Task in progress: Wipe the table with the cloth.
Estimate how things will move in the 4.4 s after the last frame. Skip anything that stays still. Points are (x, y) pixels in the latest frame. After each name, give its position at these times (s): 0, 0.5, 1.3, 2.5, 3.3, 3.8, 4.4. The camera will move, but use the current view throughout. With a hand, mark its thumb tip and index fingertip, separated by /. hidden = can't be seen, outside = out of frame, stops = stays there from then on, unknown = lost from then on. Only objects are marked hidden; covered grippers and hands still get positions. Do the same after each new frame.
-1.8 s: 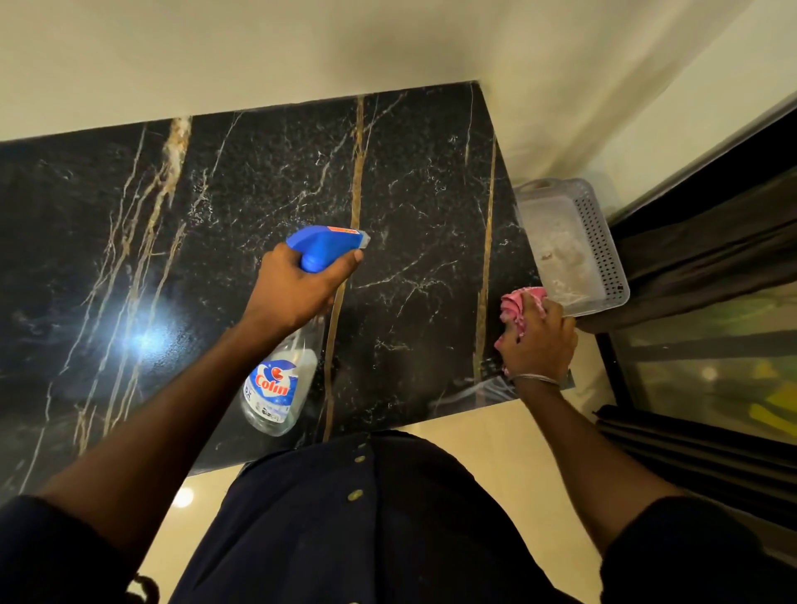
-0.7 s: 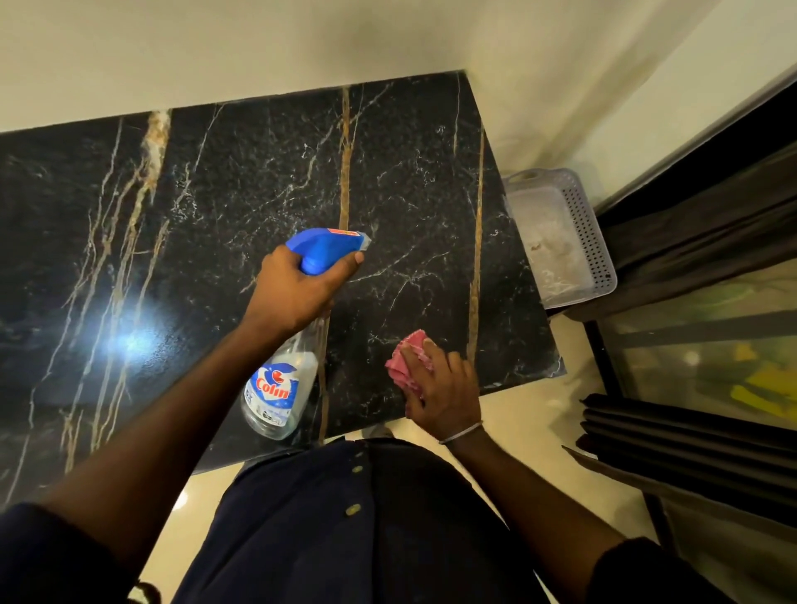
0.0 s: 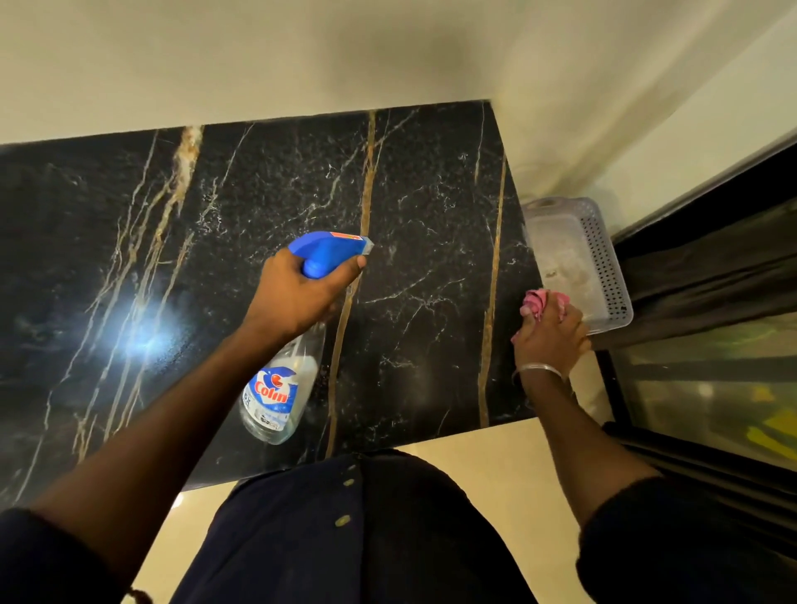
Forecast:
clear spray bottle with blue trigger head: (293, 340) (276, 337) (286, 337) (383, 335) (385, 240) (368, 230) (384, 314)
pink checked cloth: (542, 311) (423, 231) (420, 270) (532, 369) (487, 197) (467, 114) (515, 289)
left hand: (359, 255)/(347, 262) (330, 250)/(319, 254) (335, 261)/(328, 258) (457, 277)/(450, 267) (436, 185)/(427, 179) (415, 174)/(404, 171) (445, 253)/(434, 245)
right hand: (529, 316)/(554, 300) (418, 247)/(419, 217) (440, 246)/(403, 240) (511, 388)/(537, 358) (475, 207)/(491, 173) (461, 125)/(475, 108) (505, 300)/(521, 265)

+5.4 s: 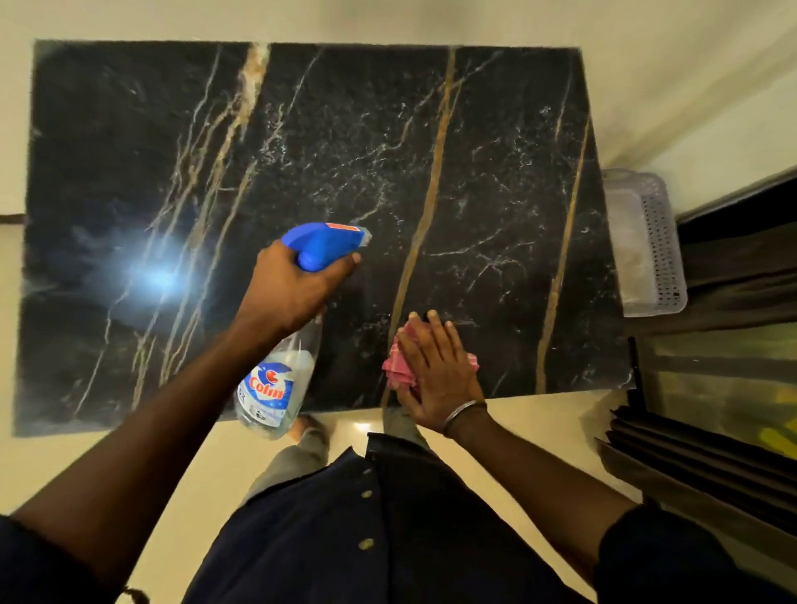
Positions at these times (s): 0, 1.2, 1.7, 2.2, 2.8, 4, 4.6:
clear spray bottle with blue trigger head: (291, 333) outside outside outside (6, 238) (299, 128) (259, 149)
pink checked cloth: (421, 361) (63, 396) (53, 351) (50, 145) (75, 54) (551, 70) (449, 87)
left hand: (354, 250)/(340, 244) outside outside outside outside/(9, 161) (342, 42)/(327, 66) (299, 64)/(290, 80)
right hand: (398, 383)/(407, 327) (33, 450)/(17, 396) (20, 397)/outside (41, 169)/(30, 128) (75, 71)/(67, 29) (539, 76)/(562, 55) (431, 94)/(459, 68)

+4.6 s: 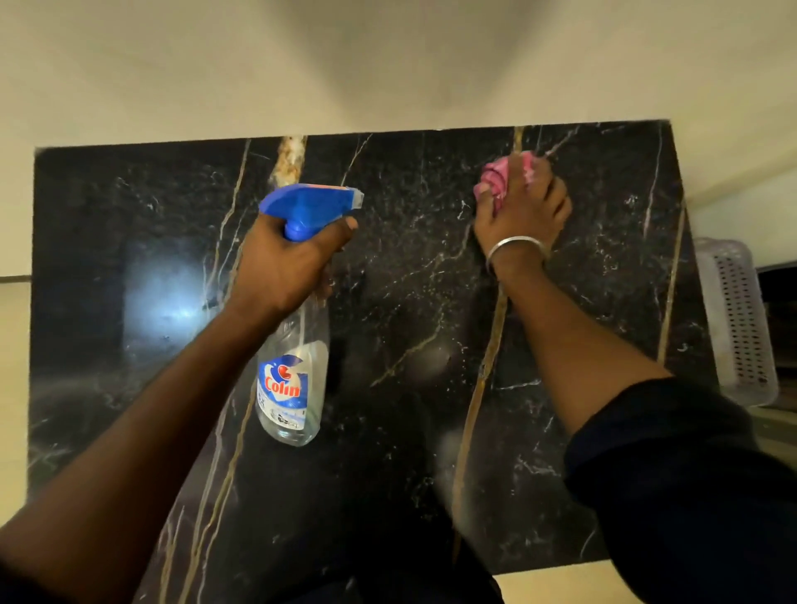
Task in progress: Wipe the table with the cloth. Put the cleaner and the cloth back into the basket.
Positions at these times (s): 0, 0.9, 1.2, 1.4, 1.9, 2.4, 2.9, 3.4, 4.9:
clear spray bottle with blue trigger head: (298, 319) (234, 360) (329, 359) (351, 361) (277, 405) (141, 478) (162, 497) (124, 529) (177, 519)
pink checked cloth: (508, 182) (381, 251) (597, 264) (646, 292) (509, 331) (280, 397) (474, 445) (558, 407) (457, 349)
left hand: (345, 215)/(331, 224) (279, 250)/(268, 259) (387, 259)/(371, 272) (414, 263)/(395, 274) (330, 296)/(316, 308) (172, 359)/(176, 347) (218, 388)/(218, 374) (174, 419)/(177, 387) (171, 469)/(202, 428)
right hand: (488, 192)/(520, 158) (364, 274)/(378, 226) (575, 273)/(602, 238) (624, 298)/(662, 270) (485, 345)/(519, 307) (267, 431)/(275, 373) (454, 465)/(471, 413) (545, 403)/(579, 382) (460, 340)/(466, 317)

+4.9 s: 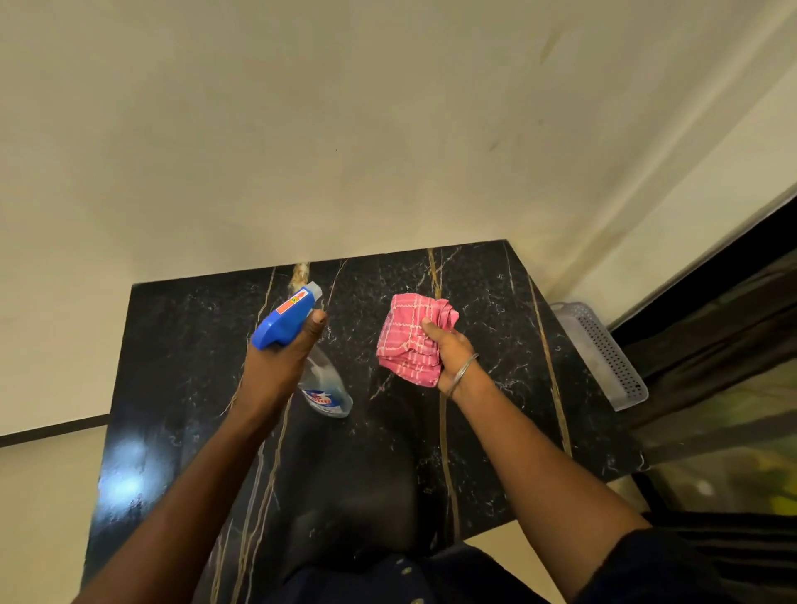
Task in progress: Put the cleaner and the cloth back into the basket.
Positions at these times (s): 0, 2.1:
clear spray bottle with blue trigger head: (309, 357) (600, 329)
pink checked cloth: (416, 339) (592, 355)
left hand: (320, 310)/(317, 320) (623, 326)/(592, 315)
right hand: (416, 327)/(417, 324) (596, 347)/(600, 355)

